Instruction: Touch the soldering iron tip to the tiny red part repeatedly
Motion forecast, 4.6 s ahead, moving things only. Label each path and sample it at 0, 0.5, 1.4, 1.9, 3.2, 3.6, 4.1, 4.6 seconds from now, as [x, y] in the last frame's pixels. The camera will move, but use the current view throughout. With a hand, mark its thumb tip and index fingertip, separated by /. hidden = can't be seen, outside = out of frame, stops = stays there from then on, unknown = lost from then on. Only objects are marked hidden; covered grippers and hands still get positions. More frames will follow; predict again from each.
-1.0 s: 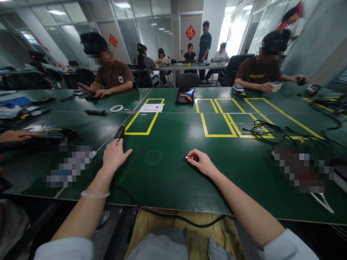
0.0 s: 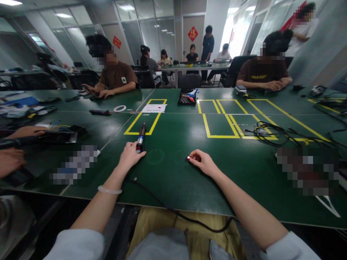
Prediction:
black corded soldering iron tool with blue label: [141, 138] [181, 141] [187, 143] [187, 143] [128, 139] [123, 138] [124, 137] [122, 141]
left hand: [145, 152]/[140, 145] [183, 158]/[178, 146] [187, 162]/[185, 148] [188, 161]/[186, 148] [130, 150]/[123, 142] [126, 150]/[119, 147] [124, 145]/[120, 145] [191, 155]/[193, 148]

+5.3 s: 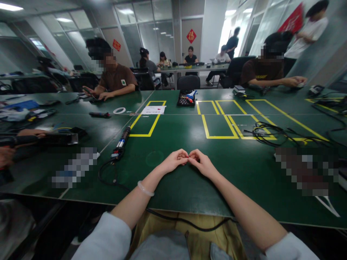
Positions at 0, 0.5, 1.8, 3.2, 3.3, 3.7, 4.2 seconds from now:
black corded soldering iron tool with blue label: [121, 143] [121, 143] hidden [187, 145] [187, 145] [188, 144] [176, 143]

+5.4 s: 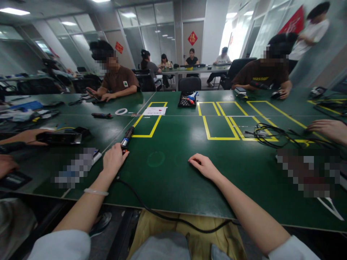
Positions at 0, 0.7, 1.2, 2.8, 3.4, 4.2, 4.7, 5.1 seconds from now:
black corded soldering iron tool with blue label: [126, 140] [125, 141] [125, 141] [127, 139] [133, 141] [187, 146] stops
left hand: [128, 151]/[122, 146] [176, 152]/[178, 150] [190, 161]/[191, 156] [134, 145]/[128, 138] [136, 155]/[132, 147] [188, 165]/[185, 152] [190, 164]/[187, 151] [190, 160]/[185, 147]

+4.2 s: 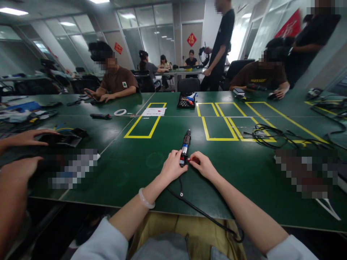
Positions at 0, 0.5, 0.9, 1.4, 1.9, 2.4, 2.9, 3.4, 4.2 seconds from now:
black corded soldering iron tool with blue label: [185, 147] [187, 148] [187, 146] [152, 142] [129, 141] stops
left hand: [187, 166]/[184, 153] [189, 165]/[186, 152] [189, 161]/[184, 148] [152, 156]/[146, 146] [129, 152]/[124, 145] [129, 152]/[125, 151] [185, 159]/[187, 153] [189, 163]/[188, 160] [190, 165]/[189, 157]

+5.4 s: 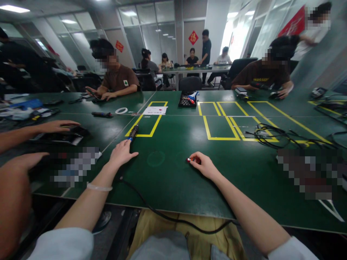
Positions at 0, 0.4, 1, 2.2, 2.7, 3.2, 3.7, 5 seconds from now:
black corded soldering iron tool with blue label: [130, 138] [130, 140] [136, 141] [190, 145] [182, 143] [141, 139] [134, 138] [132, 140]
left hand: [138, 152]/[132, 140] [131, 155]/[126, 146] [140, 154]/[135, 145] [191, 162]/[188, 148] [182, 159]/[178, 145] [142, 151]/[137, 142] [135, 151]/[130, 146] [189, 162]/[188, 157]

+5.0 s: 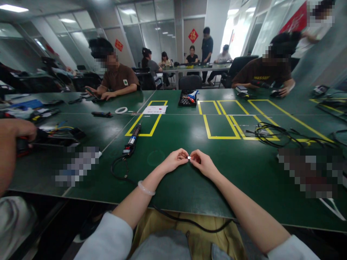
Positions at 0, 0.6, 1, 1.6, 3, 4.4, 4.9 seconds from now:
black corded soldering iron tool with blue label: [132, 140] [132, 140] [132, 140] [132, 140] [149, 140] [189, 143] [156, 139]
left hand: [189, 161]/[188, 157] [190, 160]/[189, 154] [189, 158]/[190, 157] [186, 155]/[188, 151] [153, 153]/[149, 145] [190, 159]/[185, 146] [157, 152]/[152, 142]

